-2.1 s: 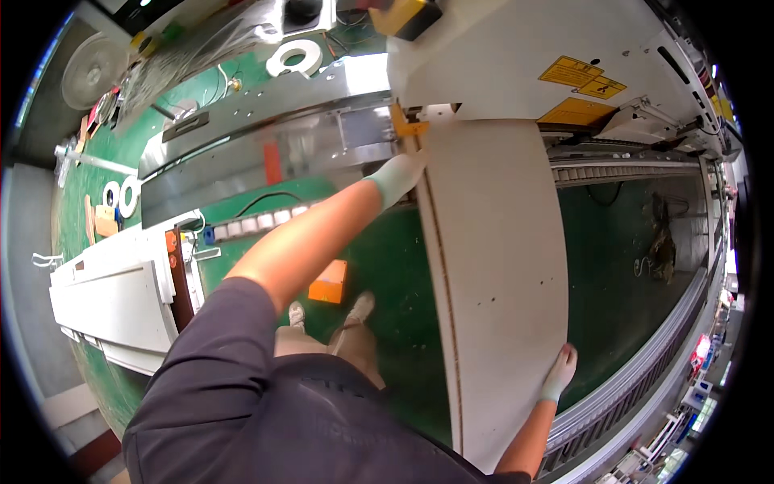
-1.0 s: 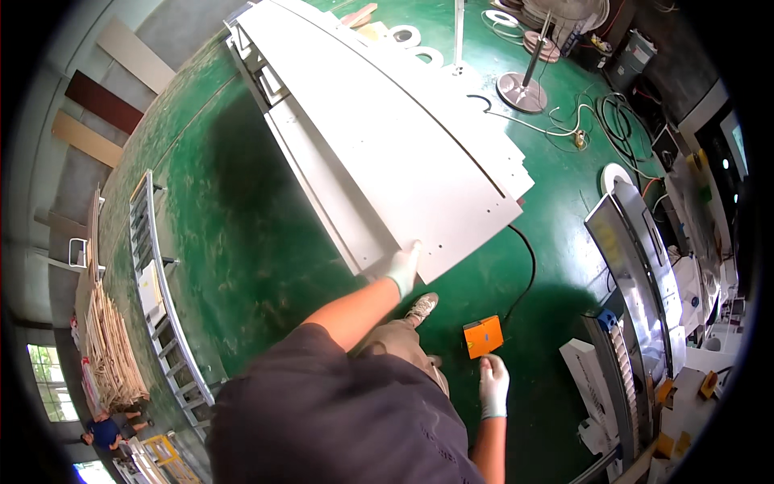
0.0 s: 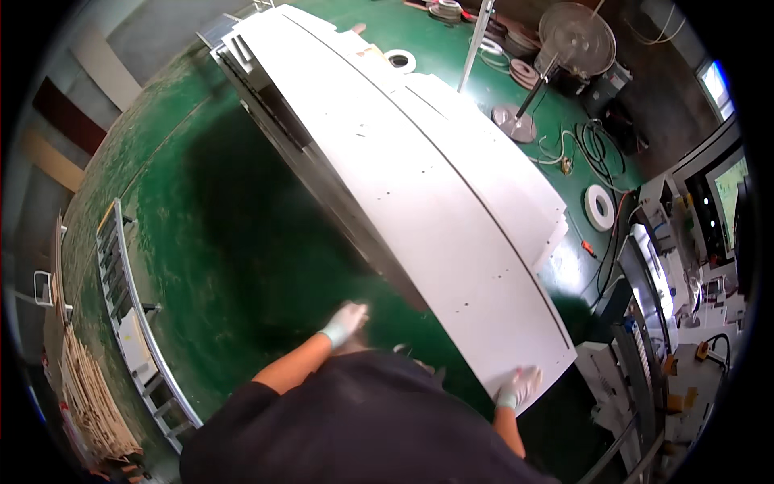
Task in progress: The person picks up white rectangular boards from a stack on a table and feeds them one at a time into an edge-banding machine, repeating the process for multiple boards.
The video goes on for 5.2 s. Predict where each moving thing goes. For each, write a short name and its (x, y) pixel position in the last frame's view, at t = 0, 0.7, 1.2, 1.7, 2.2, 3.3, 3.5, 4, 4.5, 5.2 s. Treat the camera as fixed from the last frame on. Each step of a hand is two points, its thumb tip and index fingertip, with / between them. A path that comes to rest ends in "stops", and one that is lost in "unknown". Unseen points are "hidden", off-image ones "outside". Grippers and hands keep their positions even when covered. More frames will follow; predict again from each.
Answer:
long white grooved board: (393, 181) (349, 91) (339, 98) (316, 98) (257, 73) (191, 380) (304, 444) outside outside outside
left hand: (356, 303)/(360, 311) (271, 173)/(278, 187) (270, 131)/(285, 146) (268, 133)/(284, 148) (240, 116)/(258, 127) (333, 236)/(358, 264) (377, 303)/(396, 330) (431, 458)/(427, 462) (457, 480)/(450, 480) (538, 442)/(529, 433)
right hand: (521, 368)/(538, 367) (468, 183)/(477, 192) (433, 230)/(436, 240) (425, 238)/(422, 263) (358, 233)/(359, 265) (249, 474)/(240, 483) outside outside outside outside

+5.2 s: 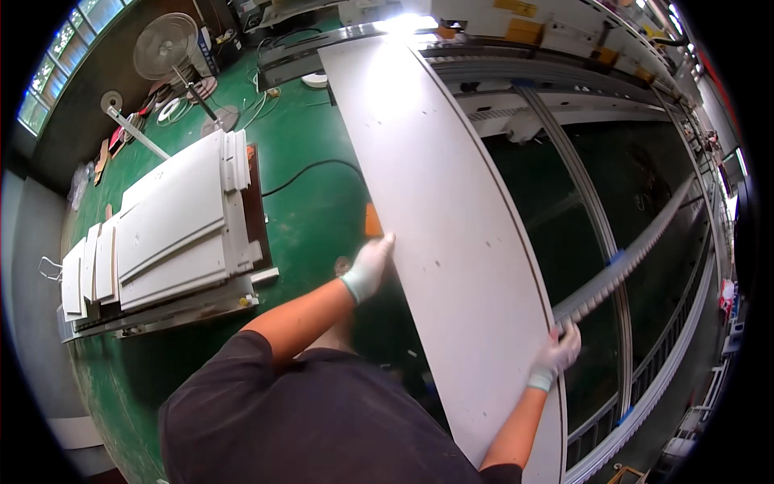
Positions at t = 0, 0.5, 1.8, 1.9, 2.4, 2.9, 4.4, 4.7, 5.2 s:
long white grooved board: (466, 290) (423, 147) (447, 182) (451, 180) (489, 157) (529, 121) (636, 124) stops
white board with edge groove: (172, 214) (172, 214) (172, 214) (172, 214) (172, 214) (172, 214) (210, 220) (247, 194) (355, 121)
left hand: (388, 228)/(387, 234) (341, 71)/(340, 89) (366, 59)/(367, 78) (369, 60)/(372, 78) (410, 62)/(412, 75) (446, 73)/(442, 71) (211, 283)/(223, 287) (223, 264)/(236, 260) (308, 146)/(314, 156)
right hand: (554, 327)/(567, 326) (520, 210)/(526, 235) (551, 212)/(554, 236) (554, 213)/(557, 236) (577, 199)/(576, 211) (592, 158)/(598, 157) (322, 192)/(325, 197) (393, 174)/(391, 186) (477, 261)/(471, 264)

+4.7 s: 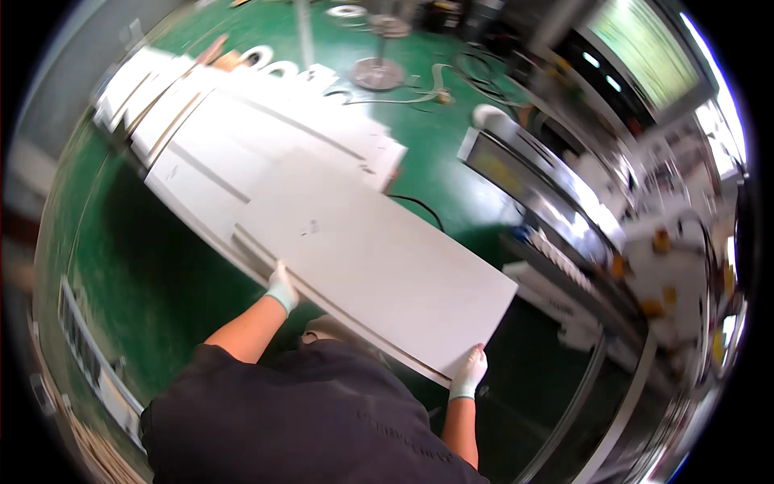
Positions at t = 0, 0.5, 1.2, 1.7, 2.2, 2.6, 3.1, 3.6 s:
white board with edge groove: (369, 266) (506, 320) (568, 303) (599, 322) (599, 338) (657, 386) stops
white board with two grooves: (212, 188) (212, 188) (212, 188) (212, 188) (212, 188) (212, 188) (251, 213) (275, 257)
left hand: (283, 259)/(295, 260) (452, 262)/(445, 262) (518, 255)/(510, 271) (554, 279)/(546, 294) (572, 301)/(558, 306) (379, 254)/(372, 249) (249, 264)/(251, 267) (271, 302)/(278, 304)
right hand: (479, 348)/(467, 348) (457, 439)/(451, 430) (473, 431)/(464, 418) (516, 439)/(508, 423) (545, 438)/(539, 432) (532, 375)/(524, 366) (302, 258)/(308, 267) (373, 304)/(371, 306)

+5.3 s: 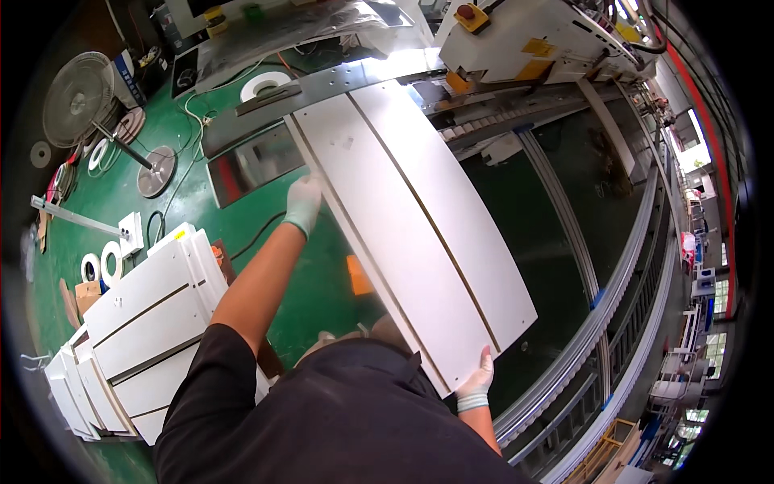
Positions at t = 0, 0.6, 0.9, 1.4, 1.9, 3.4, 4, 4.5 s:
white board with two grooves: (411, 230) (468, 177) (492, 183) (603, 118) stops
white board with center groove: (169, 393) (169, 393) (169, 393) (169, 393) (202, 383) (397, 248) (432, 208) (483, 156)
left hand: (313, 174)/(315, 186) (388, 140)/(378, 160) (428, 124)/(417, 141) (378, 254)/(363, 239) (254, 408)/(258, 408) (279, 202)/(286, 207) (319, 152)/(321, 166) (365, 138)/(366, 154)
right hand: (485, 347)/(465, 336) (540, 295)/(518, 289) (562, 283)/(546, 274) (533, 261)/(519, 265) (270, 320)/(273, 320) (491, 330)/(480, 321) (494, 337)/(482, 329) (531, 305)/(515, 297)

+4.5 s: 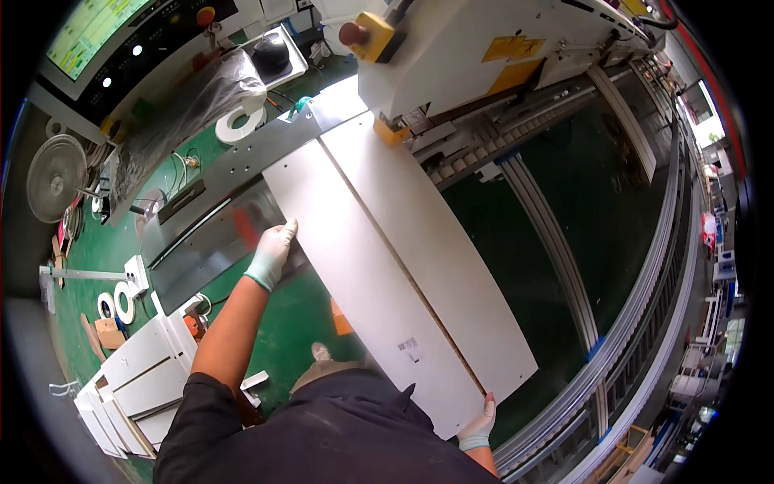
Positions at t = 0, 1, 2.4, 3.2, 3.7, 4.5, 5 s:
white board with center groove: (405, 272) (634, 120) stops
white board with center groove: (143, 369) (143, 369) (149, 388) (202, 398) (238, 401) (313, 371) (405, 240)
left hand: (295, 219)/(301, 235) (292, 328)/(276, 313) (227, 384)/(237, 383) (217, 405)/(225, 394) (247, 387)/(267, 376) (256, 258)/(255, 257) (306, 220)/(310, 235)
right hand: (493, 394)/(479, 379) (518, 338)/(505, 332) (213, 367)/(201, 358) (304, 358)/(308, 361) (463, 396)/(450, 379) (466, 415)/(456, 399) (512, 384)/(496, 370)

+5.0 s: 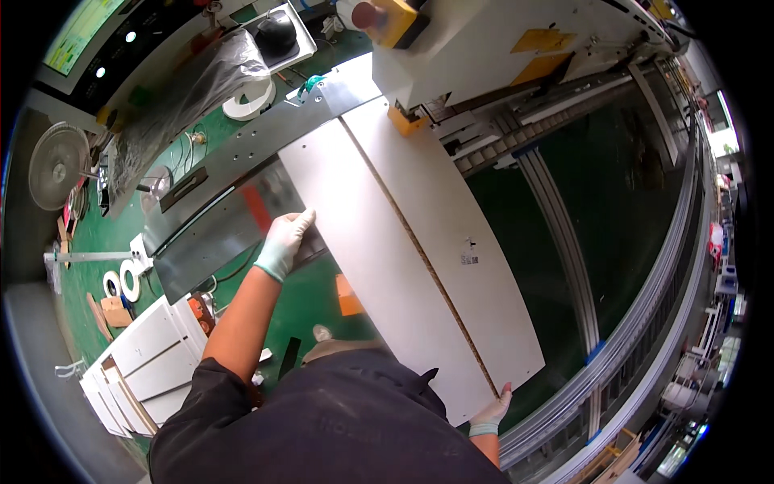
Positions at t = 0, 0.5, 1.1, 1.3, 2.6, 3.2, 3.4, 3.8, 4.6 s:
white board with center groove: (417, 254) (494, 252) (370, 413) stops
white board with center groove: (145, 357) (145, 357) (145, 357) (157, 371) (243, 376) (298, 341) (334, 351) (331, 321) (463, 247)
left hand: (312, 209)/(316, 224) (400, 161)/(393, 172) (210, 333)/(201, 328) (192, 340)/(189, 336) (222, 369)/(233, 360) (252, 318)/(264, 305) (273, 287)/(269, 283) (259, 246)/(261, 250) (358, 183)/(363, 201)
right hand: (510, 383)/(496, 367) (572, 344)/(560, 328) (440, 329)/(421, 331) (352, 337)/(353, 339) (414, 335)/(418, 320) (477, 396)/(468, 378) (467, 415)/(460, 403) (449, 419)/(438, 407) (531, 367)/(514, 354)

